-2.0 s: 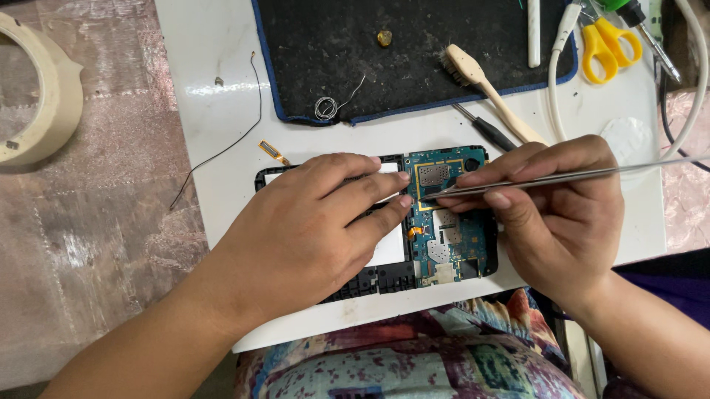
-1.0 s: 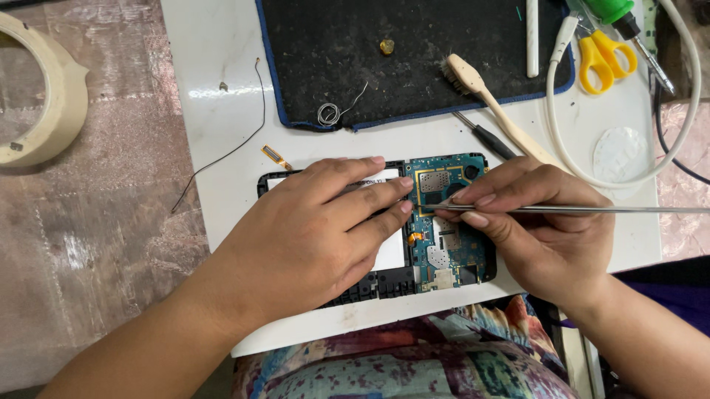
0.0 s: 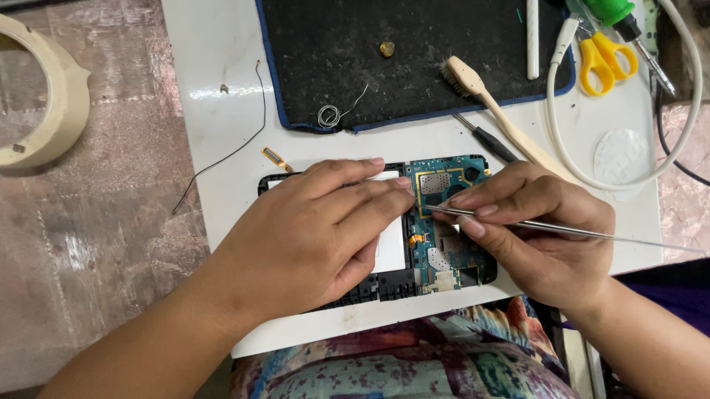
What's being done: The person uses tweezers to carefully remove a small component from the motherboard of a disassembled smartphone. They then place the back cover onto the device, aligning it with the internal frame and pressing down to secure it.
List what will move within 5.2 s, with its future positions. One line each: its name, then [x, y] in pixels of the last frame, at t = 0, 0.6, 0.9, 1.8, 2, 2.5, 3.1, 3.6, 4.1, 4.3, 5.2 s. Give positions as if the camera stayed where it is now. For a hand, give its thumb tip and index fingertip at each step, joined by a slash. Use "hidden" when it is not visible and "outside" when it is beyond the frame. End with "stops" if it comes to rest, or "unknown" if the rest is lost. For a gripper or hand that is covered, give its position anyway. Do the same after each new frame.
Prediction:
metal tweezers: [568, 231] [564, 230] [565, 235] [565, 231] [566, 232] [572, 233] [587, 231] [614, 222] [627, 229] [628, 233] [648, 220]
small orange flex cable: [276, 158] [276, 158] [276, 158] [276, 158] [276, 158] [276, 158] [276, 158] [276, 158] [276, 158] [276, 158] [288, 151]
left hand: [376, 241]/[405, 202] [374, 253]/[402, 218] [377, 252]/[404, 216] [377, 251]/[406, 215] [377, 253]/[404, 216] [378, 253]/[407, 213] [386, 248]/[418, 211] [390, 241]/[432, 196] [330, 154]/[359, 118] [284, 114]/[286, 89] [285, 147]/[281, 135]
right hand: [473, 222]/[488, 222] [469, 221]/[486, 222] [467, 224]/[485, 225] [477, 222]/[492, 224] [476, 223]/[491, 224] [474, 221]/[491, 225] [487, 212]/[505, 209] [509, 197]/[529, 188] [559, 201]/[559, 189] [586, 220]/[566, 194] [617, 204]/[591, 185]

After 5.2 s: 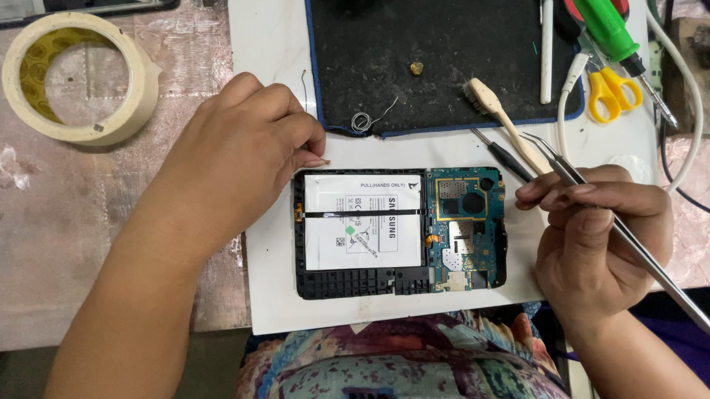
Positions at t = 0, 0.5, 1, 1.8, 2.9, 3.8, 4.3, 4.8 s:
metal tweezers: [621, 229] [657, 236] [667, 212] [691, 217] [535, 315] [482, 302] [479, 300] [460, 305]
opened Samsung device with battery and motherboard: [399, 232] [399, 232] [399, 232] [399, 232] [390, 231] [384, 235] stops
small orange flex cable: [317, 162] [347, 151] [363, 156] hidden [339, 131] stops
left hand: [314, 158]/[312, 149] [336, 144]/[329, 140] [360, 161]/[360, 146] [348, 144]/[367, 127] [378, 217]/[385, 193] [329, 180]/[329, 169] [328, 175]/[313, 171] [336, 196]/[345, 187]
right hand: [594, 215]/[574, 202] [609, 203]/[631, 185] [644, 211]/outside [666, 223]/outside [486, 293]/[494, 263] [440, 301]/[434, 263] [438, 296]/[435, 260] [416, 303]/[403, 262]

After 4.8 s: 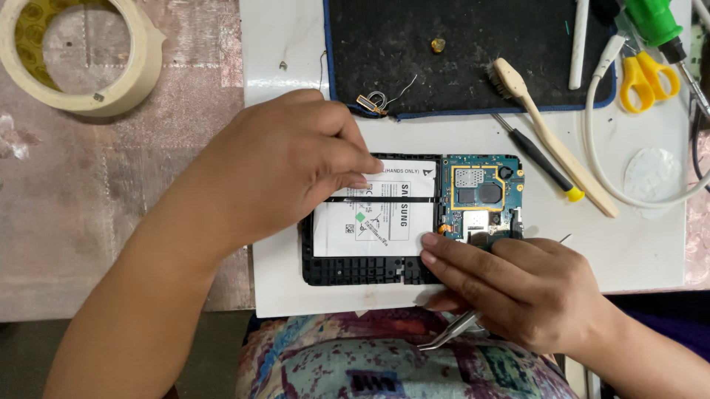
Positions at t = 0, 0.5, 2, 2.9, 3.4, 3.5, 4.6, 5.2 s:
metal tweezers: [488, 301] [492, 308] [493, 280] [496, 276] [502, 280] [518, 267] [609, 227] [634, 241]
small black screwdriver with yellow cap: [539, 157] [539, 157] [539, 157] [539, 157] [539, 157] [539, 157] [565, 161] [656, 209]
left hand: [361, 179]/[371, 169] [381, 250]/[370, 185] [337, 306]/[348, 205] [353, 295]/[346, 205] [363, 296]/[352, 195] [364, 301]/[355, 189] unknown
right hand: [439, 295]/[430, 253] [437, 301]/[429, 259] [469, 297]/[449, 234] [454, 294]/[452, 212] [450, 298]/[463, 204] [481, 290]/[499, 200] [588, 206]/[599, 186] [585, 204]/[599, 190]

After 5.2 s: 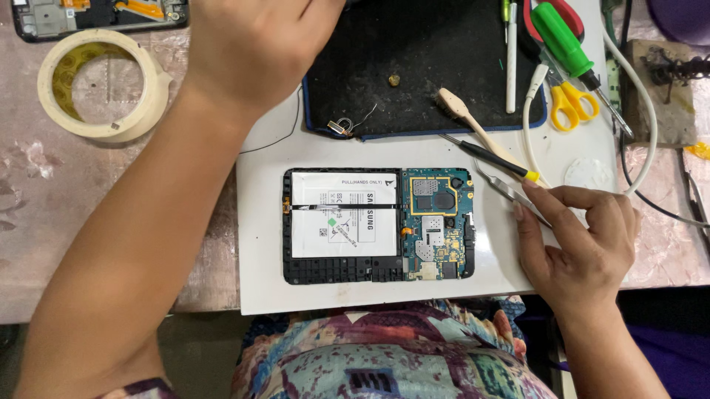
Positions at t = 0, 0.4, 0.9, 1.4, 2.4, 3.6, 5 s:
black plastic back cover: hidden [368, 86] [362, 150] [381, 200] [414, 227] [377, 215] [270, 41]
left hand: outside [288, 165]/[296, 160] [282, 223]/[290, 221] [283, 270]/[291, 262] [286, 282]/[292, 278] [302, 256]/[222, 143] [231, 92]/[186, 44]
right hand: [526, 204]/[531, 189] [550, 208]/[552, 197] [483, 222]/[490, 195] [486, 249]/[480, 256] [507, 274]/[510, 267] [469, 269]/[449, 261] outside

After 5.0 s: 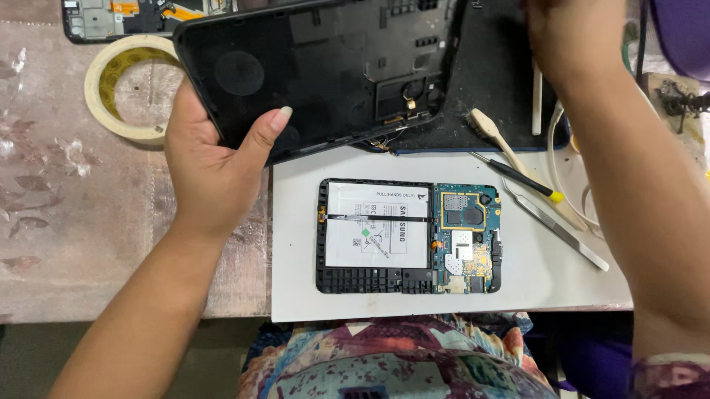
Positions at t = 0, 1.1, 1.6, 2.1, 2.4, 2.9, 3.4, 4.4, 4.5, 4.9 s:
black plastic back cover: [324, 72] [352, 85] [331, 84] [336, 91] [338, 91] [342, 100] [351, 116] [358, 105] stops
left hand: [285, 113]/[252, 71] [304, 135]/[278, 112] [289, 130]/[264, 93] [288, 128]/[267, 86] [294, 121]/[276, 88] [280, 121]/[271, 89] [320, 136]/[285, 79] [387, 160]/[388, 147] stops
right hand: outside/[540, 3] [446, 140]/[421, 131] [433, 154]/[405, 139] [430, 149]/[409, 142] [427, 149]/[413, 141] [424, 147]/[420, 133] [416, 174]/[413, 160] [415, 166]/[413, 148] [417, 164]/[415, 147] [422, 165]/[418, 147]

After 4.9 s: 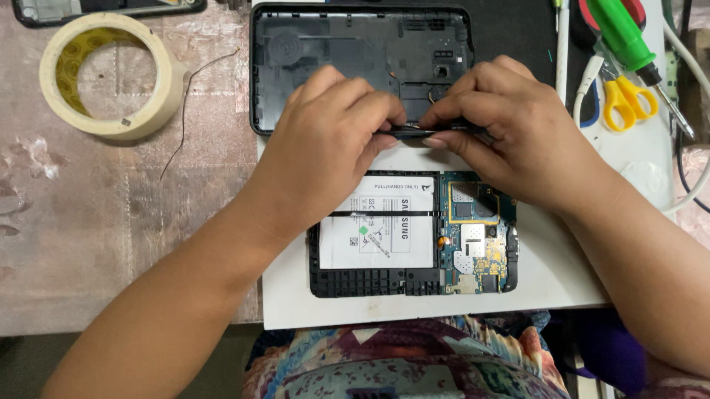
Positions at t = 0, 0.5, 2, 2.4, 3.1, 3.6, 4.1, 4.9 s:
left hand: [396, 144]/[396, 121] [393, 145]/[401, 121] [395, 142]/[399, 128] [399, 145]/[399, 129] [397, 145]/[399, 130] [394, 145]/[400, 132] [393, 147]/[403, 133] [392, 122]/[393, 108]
right hand: [436, 144]/[432, 123] [437, 145]/[428, 126] [432, 151]/[424, 126] [438, 149]/[422, 124] [432, 156]/[423, 131] [432, 154]/[423, 131] [429, 153]/[426, 131] [446, 123]/[439, 112]

